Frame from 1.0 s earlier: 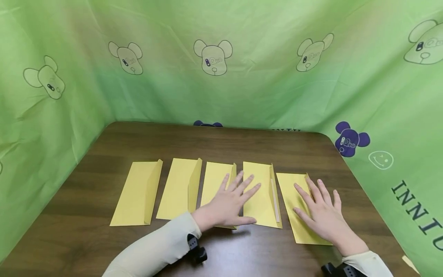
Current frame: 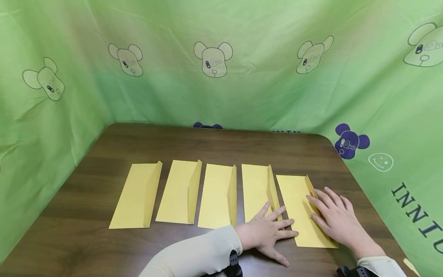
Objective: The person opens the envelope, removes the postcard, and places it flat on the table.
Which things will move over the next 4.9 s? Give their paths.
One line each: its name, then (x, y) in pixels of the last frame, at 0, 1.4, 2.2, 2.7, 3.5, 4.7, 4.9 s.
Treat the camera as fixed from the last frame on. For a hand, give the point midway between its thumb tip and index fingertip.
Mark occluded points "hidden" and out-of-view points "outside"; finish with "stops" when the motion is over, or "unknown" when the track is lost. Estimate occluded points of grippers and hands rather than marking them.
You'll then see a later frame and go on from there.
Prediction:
right hand: (321, 206) (341, 206) (341, 210) (336, 210) (329, 198) unknown

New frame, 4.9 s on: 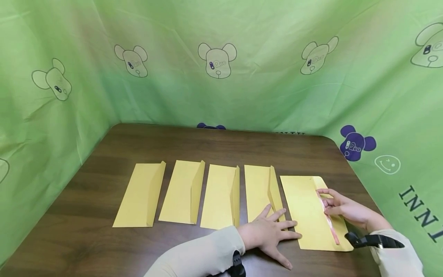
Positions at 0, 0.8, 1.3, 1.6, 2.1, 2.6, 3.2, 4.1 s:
right hand: (332, 201) (335, 205) (335, 206) (335, 206) (340, 206) (343, 206) (348, 209) (355, 208)

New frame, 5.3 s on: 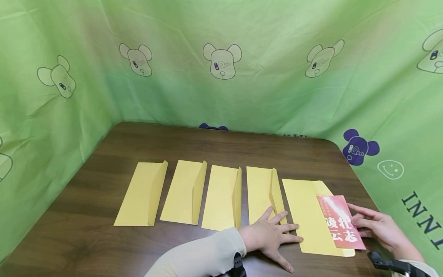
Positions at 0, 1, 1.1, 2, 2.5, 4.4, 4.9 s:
red postcard with white characters: (340, 222) (344, 223) (344, 222) (347, 223) (350, 224) hidden (355, 206)
right hand: (362, 213) (367, 215) (368, 215) (373, 216) (375, 216) unknown

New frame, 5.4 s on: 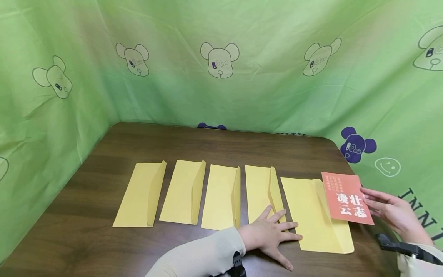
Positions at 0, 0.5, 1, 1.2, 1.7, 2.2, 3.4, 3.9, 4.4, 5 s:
red postcard with white characters: (346, 197) (337, 192) (332, 186) (329, 183) (324, 178) (319, 169) (309, 152) (303, 148) (300, 154) (300, 161)
right hand: (372, 196) (363, 190) (356, 182) (353, 179) (349, 175) (345, 167) (333, 151) (324, 146) (325, 152) (325, 160)

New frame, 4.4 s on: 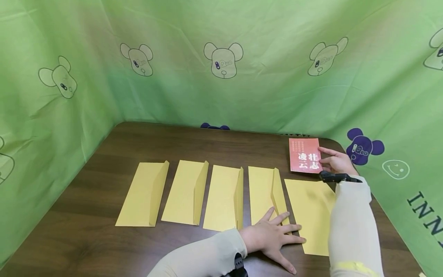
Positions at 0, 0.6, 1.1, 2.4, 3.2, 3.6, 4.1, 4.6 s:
right hand: (330, 154) (330, 161) (333, 160) (328, 153) (309, 161) (299, 172) (293, 186) (284, 202)

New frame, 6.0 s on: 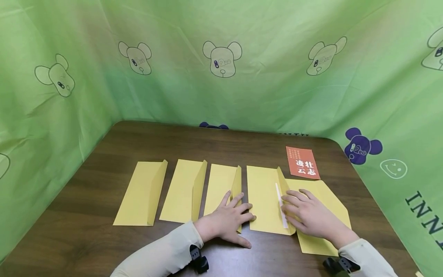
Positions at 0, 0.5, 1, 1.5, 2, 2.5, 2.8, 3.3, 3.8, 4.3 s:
right hand: (294, 213) (299, 213) (300, 214) (301, 214) (297, 213) (298, 215) (298, 215) (296, 212) (294, 209) (291, 197)

